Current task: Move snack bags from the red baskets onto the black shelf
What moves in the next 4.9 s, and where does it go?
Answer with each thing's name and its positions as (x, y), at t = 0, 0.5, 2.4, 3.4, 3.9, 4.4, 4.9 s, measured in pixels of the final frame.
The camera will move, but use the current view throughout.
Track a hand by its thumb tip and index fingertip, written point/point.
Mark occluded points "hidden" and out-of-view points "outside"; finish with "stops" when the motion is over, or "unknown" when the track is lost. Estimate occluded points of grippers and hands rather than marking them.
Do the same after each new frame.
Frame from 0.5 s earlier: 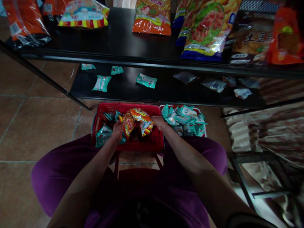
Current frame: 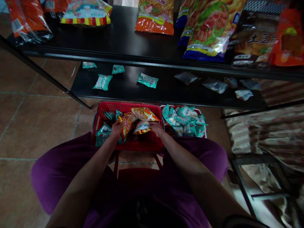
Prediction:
orange Mimi snack bag: (127, 124) (126, 124) hidden (133, 122) (137, 112) (132, 113) (132, 110)
white snack bag with red-yellow striped edges: (142, 128) (139, 130) (135, 133) stops
right hand: (147, 126)/(147, 124) (145, 130)/(144, 127) (140, 131)/(141, 132) (147, 119)/(146, 118) (153, 113)/(152, 108) (153, 104)/(145, 109) (150, 107)/(144, 109)

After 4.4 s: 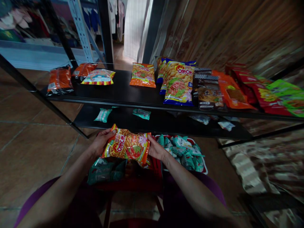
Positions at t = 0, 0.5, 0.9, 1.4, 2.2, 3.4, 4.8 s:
orange Mimi snack bag: (127, 145) (126, 143) (133, 139) (131, 136) (130, 136) (141, 144) (124, 130)
left hand: (118, 132)/(117, 132) (119, 127)/(114, 129) (118, 130)/(117, 130) (114, 129)/(111, 129) (119, 133)/(123, 132) (132, 150)/(134, 146) (125, 142)/(123, 136)
right hand: (145, 137)/(139, 140) (143, 140)/(138, 141) (147, 138)/(143, 139) (146, 138)/(142, 138) (143, 143)/(139, 142) (153, 127)/(149, 127) (137, 143)/(136, 144)

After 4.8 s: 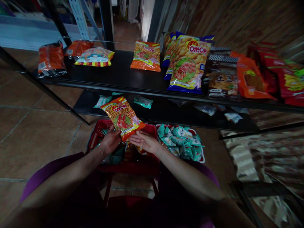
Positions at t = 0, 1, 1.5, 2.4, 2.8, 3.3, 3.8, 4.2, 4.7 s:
orange Mimi snack bag: (123, 118) (127, 126) (124, 128) (131, 136) (134, 133) (130, 132) (128, 131) (128, 129) (133, 136)
left hand: (124, 130)/(122, 124) (121, 122)/(124, 119) (119, 125)/(120, 122) (128, 131)/(129, 129) (126, 133)/(126, 123) (139, 140)/(127, 121) (133, 133)/(122, 119) (127, 130)/(124, 120) (129, 137)/(132, 130)
right hand: (136, 131)/(135, 132) (131, 141)/(130, 136) (132, 147)/(130, 142) (141, 125)/(139, 125) (142, 123)/(141, 124) (135, 130)/(132, 124) (137, 133)/(128, 130) (148, 119)/(143, 120) (148, 118)/(147, 119)

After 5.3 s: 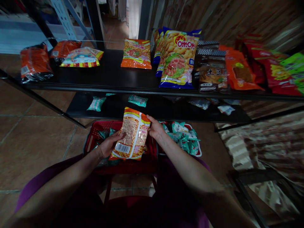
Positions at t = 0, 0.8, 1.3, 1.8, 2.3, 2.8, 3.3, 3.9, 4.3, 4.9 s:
orange Mimi snack bag: (132, 134) (130, 124) (122, 119) (119, 120) (125, 126) (132, 132) (132, 134) (132, 133) (129, 130) (124, 122)
left hand: (125, 135)/(130, 131) (122, 134)/(124, 126) (117, 128)/(118, 122) (115, 122)/(119, 120) (121, 129)/(123, 125) (126, 134)/(127, 132) (127, 136)/(127, 133) (126, 134)/(126, 132) (123, 130)/(123, 128) (118, 125)/(121, 123)
right hand: (145, 116)/(145, 117) (148, 113)/(142, 116) (136, 130)/(135, 124) (132, 135)/(129, 124) (139, 122)/(136, 120) (141, 120)/(139, 124) (144, 116)/(141, 120) (144, 116)/(140, 119) (138, 125)/(136, 118) (135, 127)/(138, 115)

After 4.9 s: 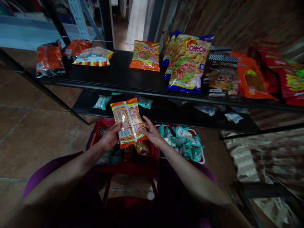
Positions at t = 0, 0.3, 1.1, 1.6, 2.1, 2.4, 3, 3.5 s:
orange Mimi snack bag: (129, 122) (126, 122) (133, 122) (132, 124) (130, 122) (126, 120) (124, 126) (123, 125)
left hand: (123, 124)/(125, 123) (123, 125)/(124, 123) (133, 137)/(136, 129) (117, 122)/(121, 122) unknown
right hand: (140, 128)/(143, 116) (140, 130)/(136, 124) (133, 139)/(137, 122) (142, 137)/(136, 133) (145, 126)/(136, 127) (144, 125)/(137, 126) (137, 131)/(135, 129) (143, 125)/(135, 128)

